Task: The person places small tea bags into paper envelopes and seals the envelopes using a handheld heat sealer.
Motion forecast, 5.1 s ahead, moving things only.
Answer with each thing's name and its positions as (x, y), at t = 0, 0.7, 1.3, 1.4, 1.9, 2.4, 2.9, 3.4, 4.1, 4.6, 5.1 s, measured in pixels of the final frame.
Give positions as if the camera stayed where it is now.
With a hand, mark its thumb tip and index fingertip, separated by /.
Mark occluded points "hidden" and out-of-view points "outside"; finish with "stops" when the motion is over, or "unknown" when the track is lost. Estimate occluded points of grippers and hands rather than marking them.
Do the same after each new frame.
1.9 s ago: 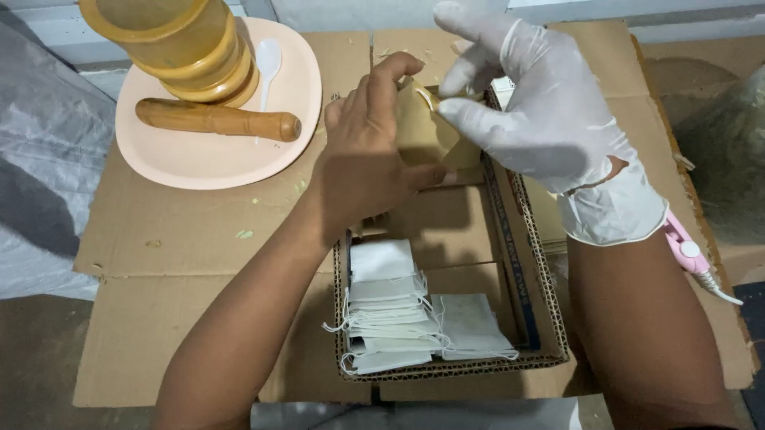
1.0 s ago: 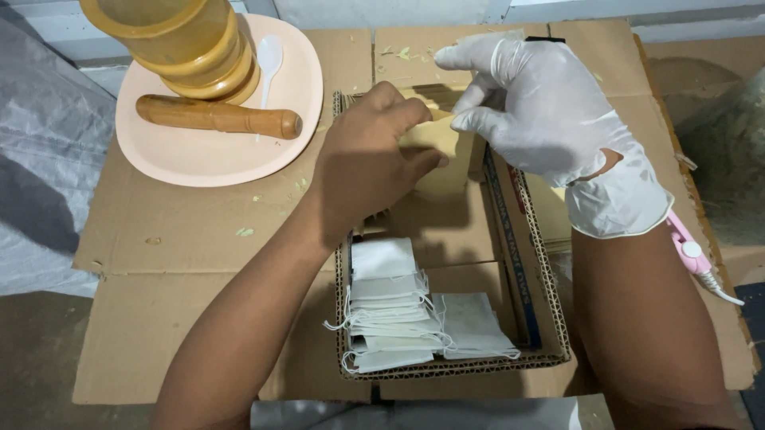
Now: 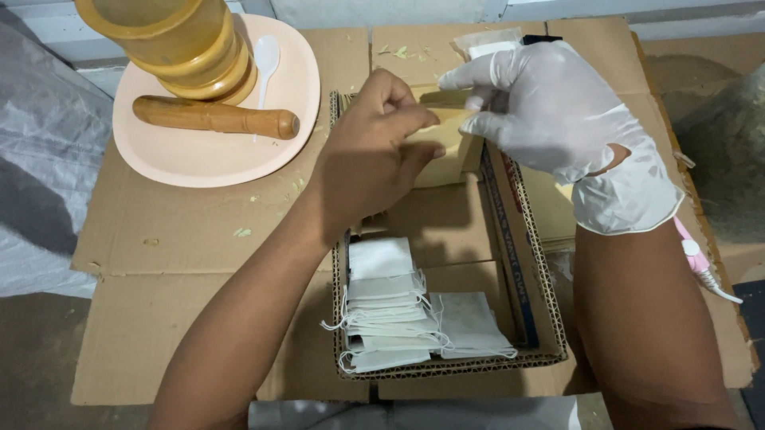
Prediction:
tan paper envelope: (433, 147) (431, 140) (431, 124) stops
pink handheld heat sealer: (685, 240) (685, 240) (685, 240) (685, 240) (685, 240) (685, 240) (685, 240) (697, 198) (690, 199) (746, 121) (719, 92)
left hand: (444, 149)/(433, 125) (423, 149)/(409, 110) (396, 115)/(378, 52) (396, 117)/(382, 58) (406, 136)/(416, 77) (443, 170)/(449, 93) (586, 157)/(573, 135) (624, 205)/(626, 159) (604, 202)/(625, 146) (630, 146)/(652, 96) (528, 119)/(541, 18)
right hand: (473, 118)/(447, 85) (476, 104)/(458, 78) (471, 109)/(468, 68) (471, 109)/(468, 71) (441, 146)/(428, 107) (481, 163)/(478, 112) (617, 159)/(621, 117) (623, 205)/(634, 179) (617, 196)/(632, 175) (650, 149)/(663, 114) (583, 149)/(584, 76)

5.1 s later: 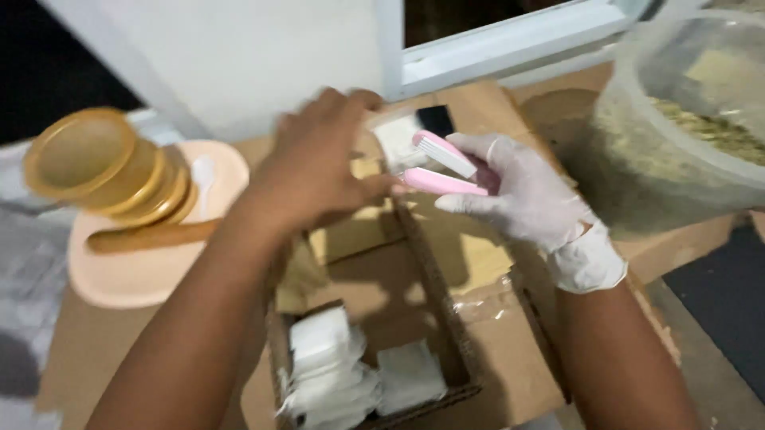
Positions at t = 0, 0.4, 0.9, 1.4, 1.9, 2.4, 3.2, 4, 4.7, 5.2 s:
tan paper envelope: (356, 219) (356, 219) (336, 214) (336, 219) (336, 224) stops
pink handheld heat sealer: (460, 171) (310, 184) (311, 175) (312, 195) (311, 206) (308, 204) (304, 209) (304, 209) (305, 210) (299, 208)
left hand: (396, 188)/(385, 113) (319, 201)/(284, 156) (309, 207)/(302, 192) (309, 218)/(291, 181) (309, 220)/(288, 186) (319, 224)/(290, 183) (323, 234)/(301, 187) (335, 229)/(320, 192) (328, 209)/(319, 201) (334, 237)/(317, 200)
right hand: (437, 205)/(428, 147) (358, 202)/(330, 142) (351, 195)/(339, 143) (352, 207)/(337, 172) (351, 216)/(333, 185) (344, 208)/(333, 181) (342, 213)/(330, 191) (339, 209)/(332, 192) (343, 208)/(357, 199) (341, 203)/(347, 193)

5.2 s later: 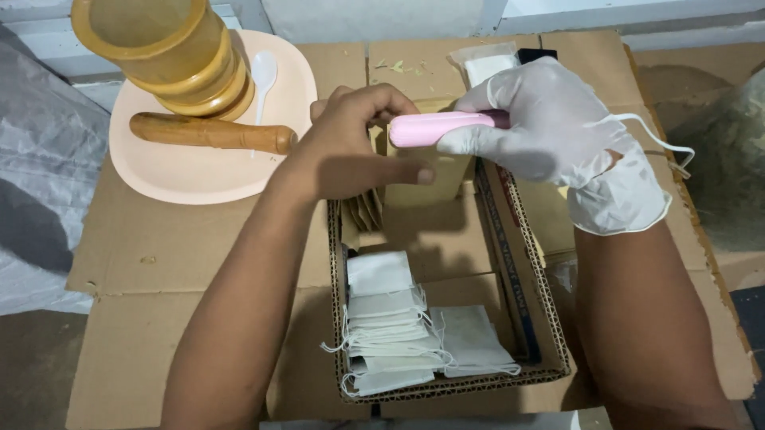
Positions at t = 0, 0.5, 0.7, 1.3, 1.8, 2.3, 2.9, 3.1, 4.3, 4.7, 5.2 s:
left hand: (431, 179)/(414, 131) (433, 172)/(416, 158) (437, 168)/(426, 149) (440, 164)/(433, 143) (432, 168)/(437, 142) (438, 166)/(436, 143) (431, 173)/(427, 160) (433, 171)/(431, 159) (439, 138)/(416, 147) (448, 171)/(418, 139) (439, 158)/(420, 144)

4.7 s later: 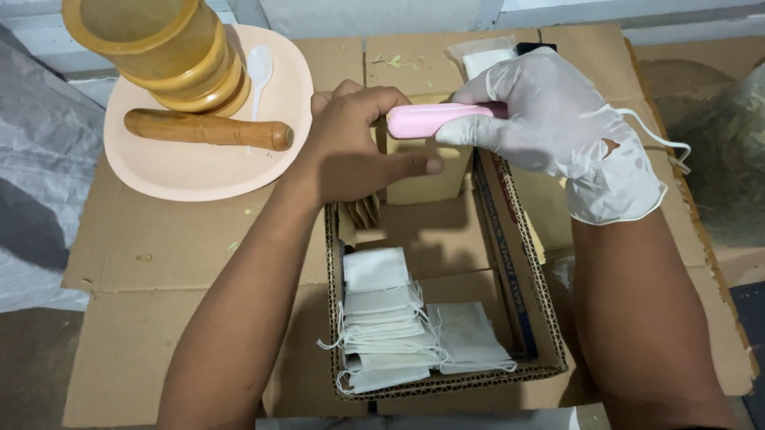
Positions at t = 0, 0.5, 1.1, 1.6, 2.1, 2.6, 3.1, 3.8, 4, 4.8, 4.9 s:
pink handheld heat sealer: (445, 119) (441, 125) (439, 128) (438, 130) stops
left hand: (445, 166)/(415, 135) (436, 154)/(417, 140) (440, 149)/(416, 144) (438, 153)/(414, 150) (438, 154)/(412, 152) stops
right hand: (444, 133)/(449, 123) (439, 136)/(441, 131) (433, 132)/(440, 140) (434, 136)/(435, 133) (431, 138)/(436, 137) (425, 139)/(445, 153) (425, 139)/(442, 154) stops

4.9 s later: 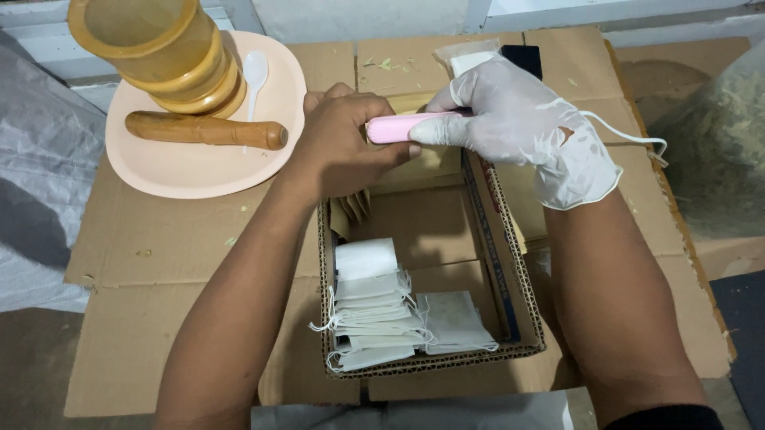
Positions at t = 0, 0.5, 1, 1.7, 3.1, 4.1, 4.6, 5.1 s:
left hand: (420, 151)/(394, 144) (411, 131)/(394, 134) (412, 130)/(393, 135) (409, 132)/(398, 137) (406, 146)/(383, 157) (403, 150)/(394, 159) stops
right hand: (414, 133)/(424, 147) (420, 125)/(427, 125) (421, 125)/(430, 125) (419, 128)/(425, 125) (419, 152)/(411, 123) (413, 158)/(422, 138) (408, 154)/(413, 132) (411, 155)/(417, 131)

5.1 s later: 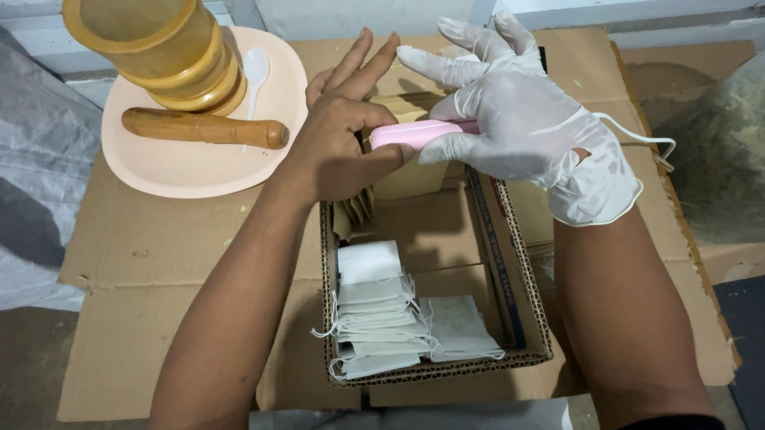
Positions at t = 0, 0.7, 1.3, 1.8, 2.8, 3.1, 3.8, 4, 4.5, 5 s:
tan paper envelope: (409, 165) (417, 155) (418, 155) (418, 156) (415, 151) (415, 149) (417, 141) (405, 140) (415, 157) (415, 157)
pink handheld heat sealer: (428, 136) (438, 127) (438, 127) (437, 129) (437, 124) (440, 111) (475, 69) (473, 72) (468, 92) (463, 113)
left hand: (409, 153)/(403, 157) (406, 168)/(413, 88) (404, 159)/(411, 95) (405, 159)/(410, 95) (403, 153)/(407, 97) (398, 152)/(406, 97) (395, 138)/(392, 77) (394, 143)/(392, 77) (385, 101)/(390, 52) (422, 139)/(419, 63)
right hand: (419, 158)/(424, 134) (432, 149)/(437, 127) (432, 148)/(430, 119) (433, 150)/(430, 83) (437, 140)/(438, 118) (436, 147)/(448, 116) (453, 109)/(459, 61) (453, 109)/(462, 69) (452, 131)/(467, 97) (449, 147)/(442, 103)

